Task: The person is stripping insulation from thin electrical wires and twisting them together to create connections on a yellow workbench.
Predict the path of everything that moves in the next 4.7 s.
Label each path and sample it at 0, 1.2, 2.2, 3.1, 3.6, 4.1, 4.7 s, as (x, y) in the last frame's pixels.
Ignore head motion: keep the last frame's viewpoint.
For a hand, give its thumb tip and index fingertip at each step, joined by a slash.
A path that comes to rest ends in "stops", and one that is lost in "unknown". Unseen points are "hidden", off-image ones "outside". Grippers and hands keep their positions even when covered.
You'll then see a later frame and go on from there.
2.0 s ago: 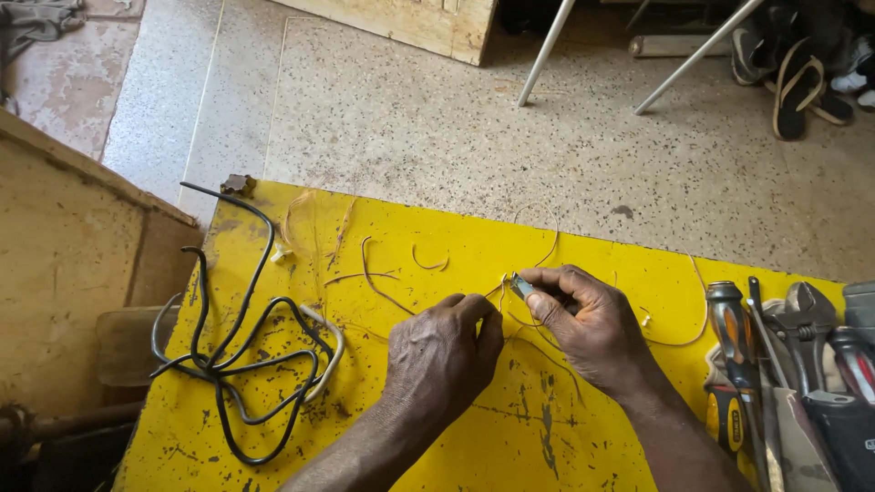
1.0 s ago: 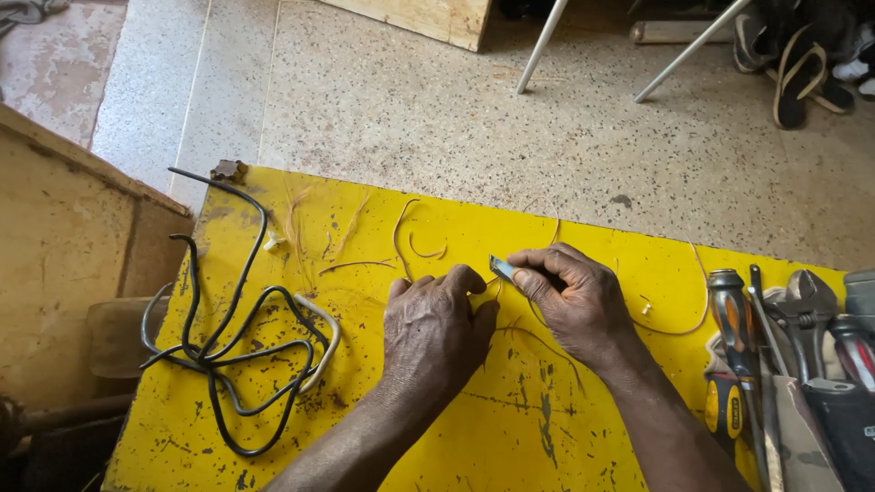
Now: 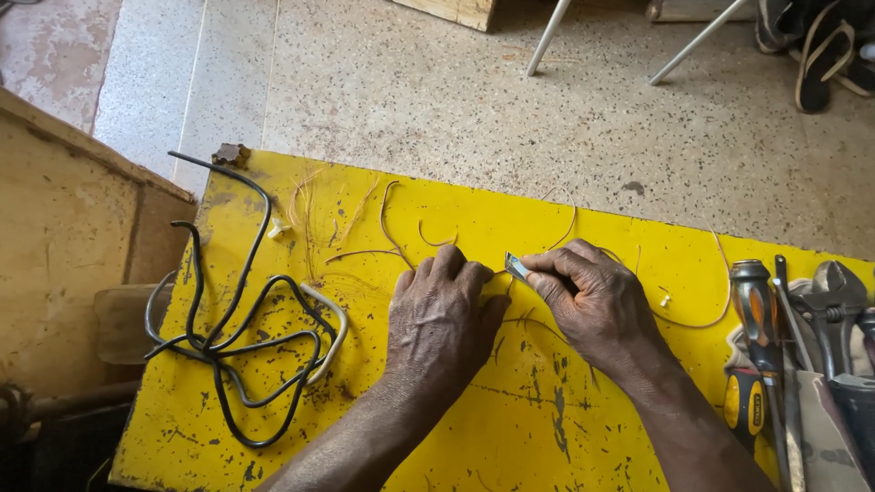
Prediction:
small metal utility blade: (518, 268) (503, 286) (513, 273) (521, 273) (521, 272) (521, 276) (519, 283)
long thin copper-colored wire: (500, 273) (491, 270) (508, 276) (510, 278) (510, 278) (512, 281) (512, 289)
left hand: (502, 296)/(487, 279) (492, 288)/(474, 305) (493, 313)/(513, 221) (494, 318)/(517, 220) (492, 318)/(529, 227) (496, 319)/(535, 231) (501, 326)/(533, 233)
right hand: (530, 267)/(523, 260) (519, 305)/(509, 294) (527, 276)/(522, 265) (536, 274)/(531, 265) (535, 271)/(532, 263) (534, 278)/(536, 273) (534, 284)/(523, 275)

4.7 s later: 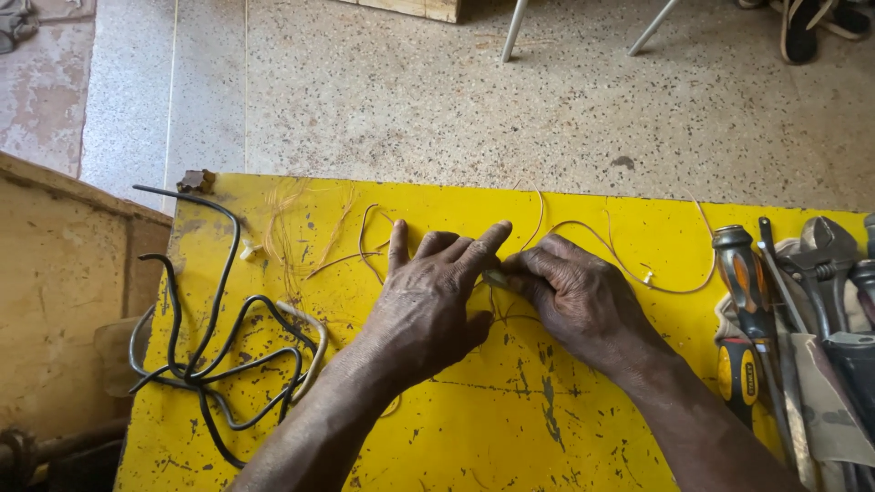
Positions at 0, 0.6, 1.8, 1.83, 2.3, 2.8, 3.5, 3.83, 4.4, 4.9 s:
small metal utility blade: (496, 277) (498, 270) (499, 279) (498, 277) (498, 275) (499, 284) (503, 288) (507, 290) (494, 287) (512, 285)
left hand: (483, 323)/(504, 226) (482, 294)/(477, 267) (492, 327)/(511, 260) (493, 326)/(508, 258) (494, 317)/(502, 227) (495, 321)/(497, 219) (487, 330)/(496, 231) (489, 336)/(496, 233) (484, 313)/(496, 230) (472, 300)/(487, 224)
right hand: (510, 277)/(500, 270) (512, 271)/(503, 271) (515, 274)/(506, 274) (514, 274)/(505, 274) (510, 273)/(508, 277) (511, 278)/(508, 288) (514, 281)/(507, 280) (524, 292)/(507, 281) (512, 289)/(499, 280) (531, 281)/(513, 278)

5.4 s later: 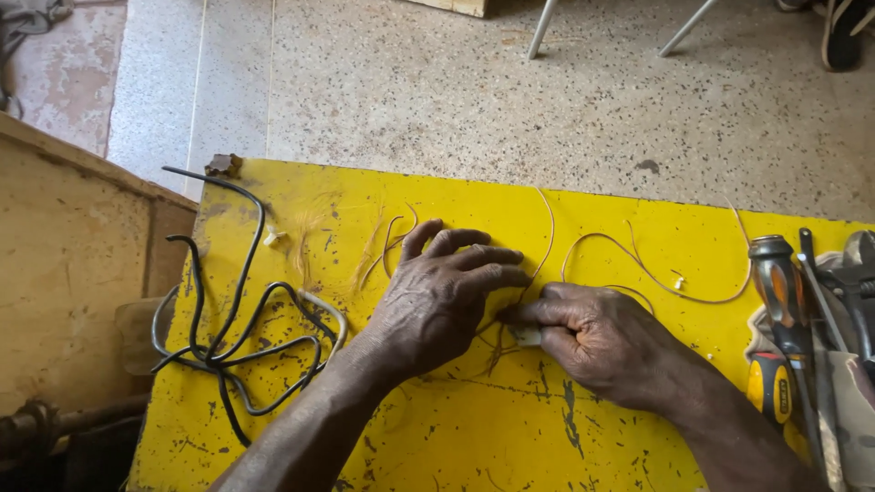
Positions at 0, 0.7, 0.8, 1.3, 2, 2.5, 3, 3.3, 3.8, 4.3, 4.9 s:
small metal utility blade: (528, 336) (542, 353) (542, 345) (545, 318) (516, 273) (516, 262) (508, 265) (509, 267) (510, 271) (511, 275) (515, 269)
long thin copper-colored wire: (521, 294) (508, 277) (506, 278) (502, 277) (502, 266) (495, 257) stops
left hand: (498, 297)/(529, 281) (494, 284)/(521, 260) (496, 282)/(520, 261) (492, 287)/(518, 262) (516, 331)/(511, 236) (507, 303)/(504, 229) (508, 307)/(501, 225) (509, 307)/(501, 224) (509, 312)/(501, 224) stops
right hand: (528, 332)/(502, 320) (570, 346)/(521, 346) (563, 328)/(519, 320) (561, 312)/(527, 300) (523, 279)/(513, 264) (525, 271)/(519, 252) (518, 270)/(506, 251) (518, 274)/(508, 259) (519, 273)/(509, 259) (521, 278)/(509, 263) (524, 270)/(512, 256)

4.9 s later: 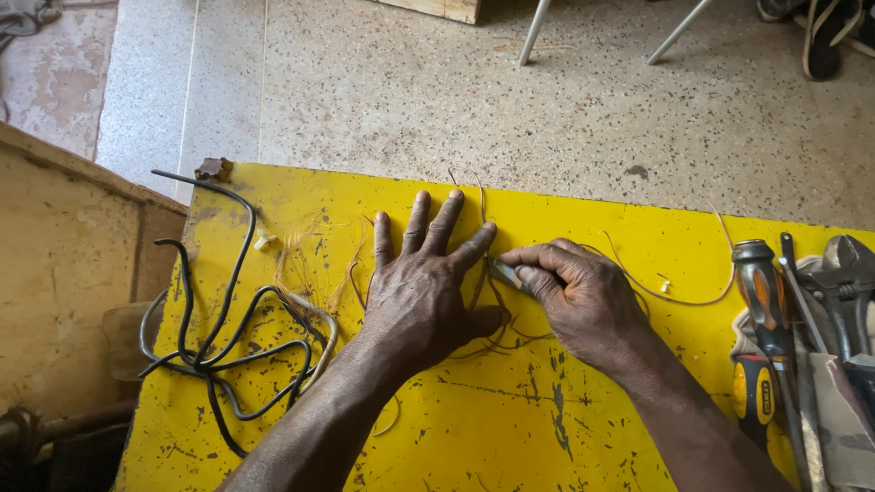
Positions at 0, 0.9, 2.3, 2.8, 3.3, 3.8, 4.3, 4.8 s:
small metal utility blade: (506, 272) (504, 279) (505, 298) (503, 280) (499, 283) (513, 289) (525, 259) (531, 299)
left hand: (498, 321)/(494, 228) (502, 321)/(494, 228) (502, 327)/(495, 227) (502, 326)/(494, 230) (501, 325)/(494, 228) (506, 327)/(496, 230) (503, 329)/(497, 229) (486, 305)/(471, 252)
right hand: (514, 273)/(502, 259) (514, 279)/(503, 268) (514, 293)/(503, 288) (515, 279)/(510, 269) (509, 288)/(502, 273) (523, 285)/(508, 280) (542, 269)/(530, 250) (545, 308)/(550, 305)

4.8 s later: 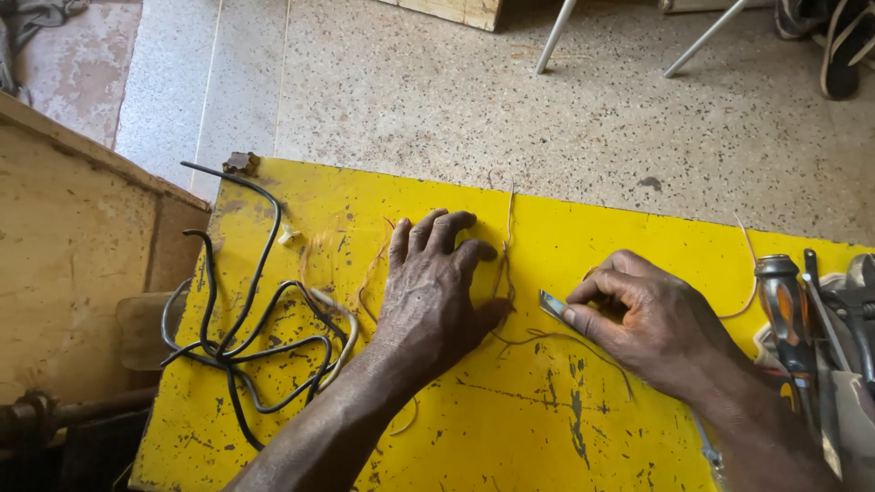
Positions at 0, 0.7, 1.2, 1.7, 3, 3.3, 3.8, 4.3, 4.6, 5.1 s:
small metal utility blade: (552, 305) hidden hidden hidden (535, 320) (535, 320) (535, 320) (541, 322) (528, 312) (527, 323)
long thin copper-colored wire: (505, 265) (514, 272) (528, 272) (535, 280) (552, 239) (536, 251) (525, 263) (528, 264) (503, 267) (519, 263)
left hand: (506, 309)/(493, 255) (516, 293)/(500, 281) (531, 284)/(529, 279) (519, 287)/(528, 295) (471, 260)/(459, 260) (513, 259)/(498, 259) (525, 274)/(523, 271) (524, 273)/(526, 271) (515, 299)/(494, 295) (501, 274)/(521, 264)
right hand: (566, 314)/(571, 312) (520, 296)/(517, 295) (534, 293)/(527, 311) (550, 303)/(533, 306) (606, 299)/(579, 299) (577, 304)/(537, 301) (574, 299)/(540, 301) (543, 317)/(520, 328) (508, 343)/(483, 337) (526, 332)/(541, 335)

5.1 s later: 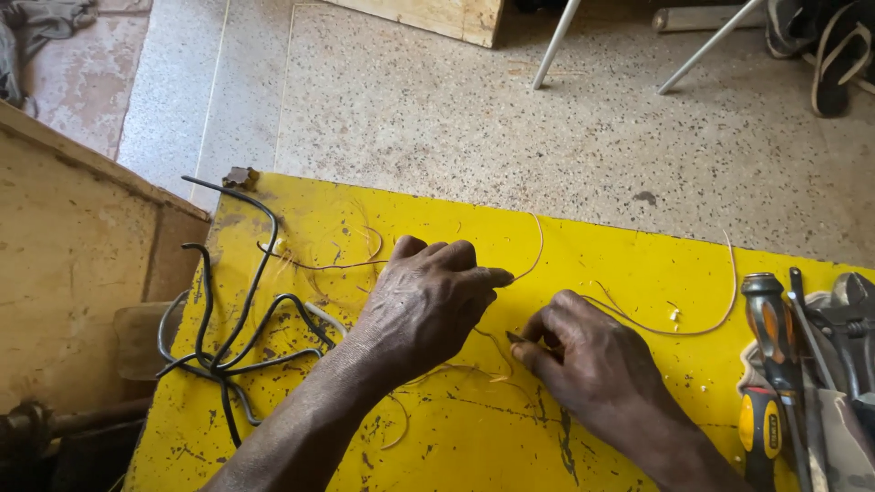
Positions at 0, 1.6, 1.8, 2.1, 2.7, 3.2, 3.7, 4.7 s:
small metal utility blade: (517, 339) hidden hidden (580, 453) (557, 332) (506, 288) (491, 291) (490, 290)
long thin copper-colored wire: (509, 280) (468, 288) (495, 297) (475, 279) (492, 288) (494, 288) (489, 297) (489, 300)
left hand: (491, 290)/(511, 281) (452, 266)/(456, 261) (476, 269)/(489, 268) (465, 257)/(475, 253) (488, 268)/(497, 265) (486, 267)/(496, 270) (475, 267)/(493, 277) (477, 263)/(492, 268)

